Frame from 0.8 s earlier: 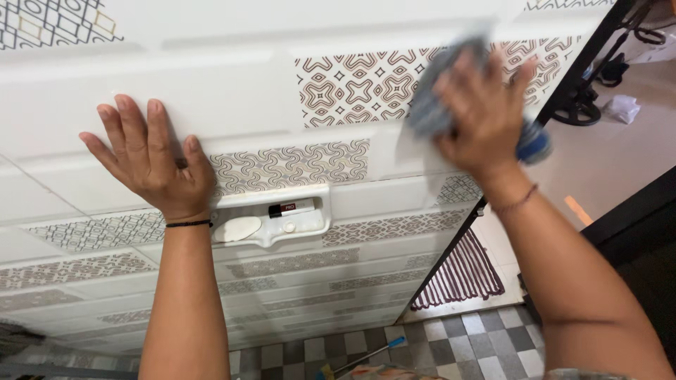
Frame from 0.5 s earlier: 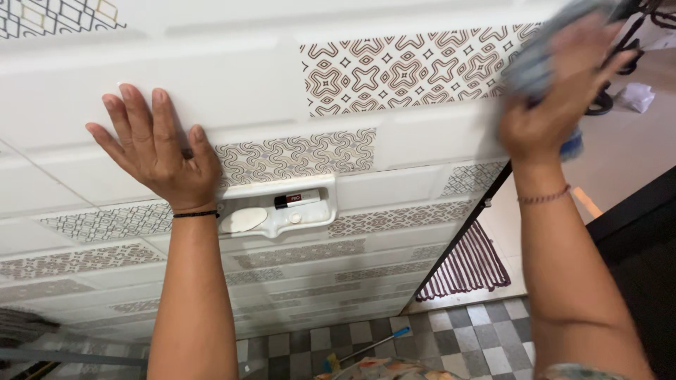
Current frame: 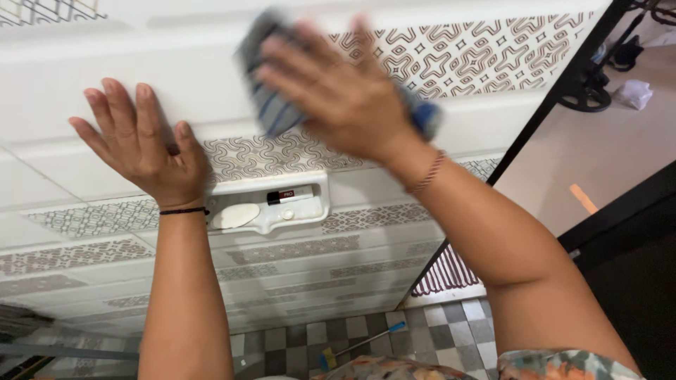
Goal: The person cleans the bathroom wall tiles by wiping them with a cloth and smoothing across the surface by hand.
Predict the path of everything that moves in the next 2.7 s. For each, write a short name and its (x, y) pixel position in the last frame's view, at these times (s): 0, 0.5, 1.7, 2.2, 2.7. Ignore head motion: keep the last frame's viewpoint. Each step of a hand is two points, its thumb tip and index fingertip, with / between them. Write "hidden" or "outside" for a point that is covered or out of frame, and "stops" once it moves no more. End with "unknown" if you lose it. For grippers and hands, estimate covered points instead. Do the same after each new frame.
blue-gray striped cloth: (312, 82) (478, 57) (383, 226) (390, 183) (376, 272)
right hand: (296, 106)/(271, 74) (454, 55)/(472, 27) (374, 217)/(351, 216) (385, 188)/(375, 174) (388, 267)/(374, 252)

